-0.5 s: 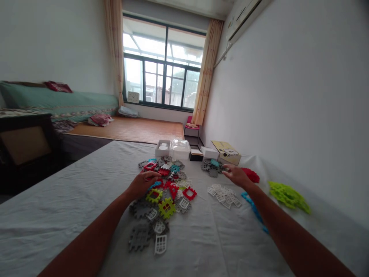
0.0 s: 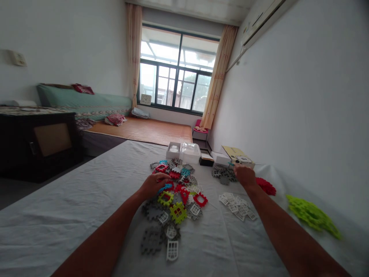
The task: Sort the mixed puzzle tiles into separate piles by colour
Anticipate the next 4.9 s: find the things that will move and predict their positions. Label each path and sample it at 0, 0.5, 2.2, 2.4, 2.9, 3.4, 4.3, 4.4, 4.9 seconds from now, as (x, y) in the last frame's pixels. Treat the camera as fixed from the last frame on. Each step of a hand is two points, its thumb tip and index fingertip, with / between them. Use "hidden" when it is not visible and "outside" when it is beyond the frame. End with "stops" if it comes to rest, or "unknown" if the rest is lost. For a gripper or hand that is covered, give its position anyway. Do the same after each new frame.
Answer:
light blue tile: (232, 164) (291, 229) (289, 222) (289, 222) (289, 222) hidden hidden hidden hidden
blue puzzle tile: (165, 187) (168, 188) (170, 186) (170, 186) (167, 187) (165, 187) (169, 187) (169, 187) (169, 180)
lime green tile with small holes: (179, 212) (179, 212) (293, 198) (302, 208) hidden hidden hidden hidden hidden
left hand: (169, 180)/(171, 179) (169, 182)/(172, 181) (171, 184)/(173, 184) (170, 184)/(173, 184) (166, 180)/(169, 180) (163, 180)/(166, 180) (168, 185)/(170, 184) (168, 188)/(171, 185) (169, 183)/(172, 180)
right hand: (236, 167)/(234, 166) (291, 231)/(287, 228) (295, 199)/(296, 200) (311, 208)/(313, 211) (210, 198)/(206, 194) (178, 196)/(174, 192) (223, 174)/(223, 169) (217, 175)/(216, 169) (193, 186)/(190, 181)

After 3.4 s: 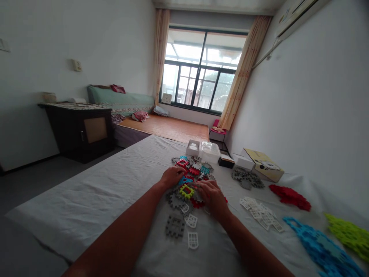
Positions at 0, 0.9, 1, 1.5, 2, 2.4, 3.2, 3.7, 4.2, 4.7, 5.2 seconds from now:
blue puzzle tile: (186, 181) (190, 181) (190, 181) (190, 174) (202, 183) (304, 210) hidden hidden hidden hidden hidden
lime green frame tile: (186, 192) (186, 192) (186, 192) (186, 192) (186, 192) (186, 192) (188, 186) (191, 187) (189, 185) (188, 183) (187, 180)
red frame tile: (205, 192) (205, 192) (205, 192) (205, 192) (205, 192) (205, 192) (203, 191) (207, 189) (229, 184) (289, 192) hidden
left hand: (184, 174)/(186, 174) (188, 179)/(191, 179) (189, 181)/(191, 179) (190, 177)/(193, 175) (198, 186)/(198, 183) (194, 180)/(195, 181) (192, 198)/(197, 190) (197, 196)/(202, 190) (200, 195)/(200, 192) (199, 193)/(200, 191) (192, 183)/(193, 182)
right hand: (199, 190)/(195, 186) (244, 176)/(244, 171) (239, 177)/(237, 171) (213, 183)/(210, 178) (210, 185)/(208, 182) (314, 210)/(313, 210) (208, 203)/(204, 193) (215, 192)/(210, 188) (237, 182)/(234, 184) (298, 189)/(297, 189) (226, 204)/(219, 196)

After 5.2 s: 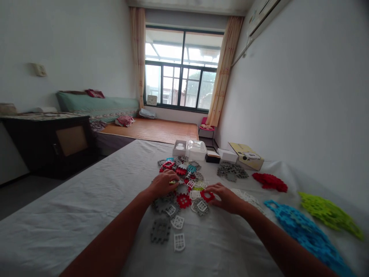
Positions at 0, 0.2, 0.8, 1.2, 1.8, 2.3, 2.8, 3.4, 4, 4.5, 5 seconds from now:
red tile with round hole: (208, 195) (205, 194) (262, 174) (263, 178) hidden hidden hidden hidden hidden hidden hidden
solid red tile: (184, 201) (184, 201) (184, 201) (184, 201) (181, 196) (231, 172) (273, 179) hidden hidden hidden hidden
grey square tile: (200, 208) (200, 208) (200, 208) (200, 208) (200, 208) (200, 208) (200, 208) (199, 209) (205, 197) (219, 178) (225, 165)
left hand: (178, 184)/(179, 183) (178, 186)/(178, 185) (180, 185)/(180, 186) (181, 186)/(181, 187) (182, 190)/(181, 188) stops
right hand: (212, 199)/(205, 193) (208, 200)/(204, 198) (265, 171)/(265, 170) (263, 168)/(261, 169) (184, 203)/(184, 203) (236, 173)/(235, 170) (276, 170)/(273, 168) (202, 214)/(198, 201) (210, 205)/(199, 188) (217, 181)/(218, 175) (222, 167)/(222, 163)

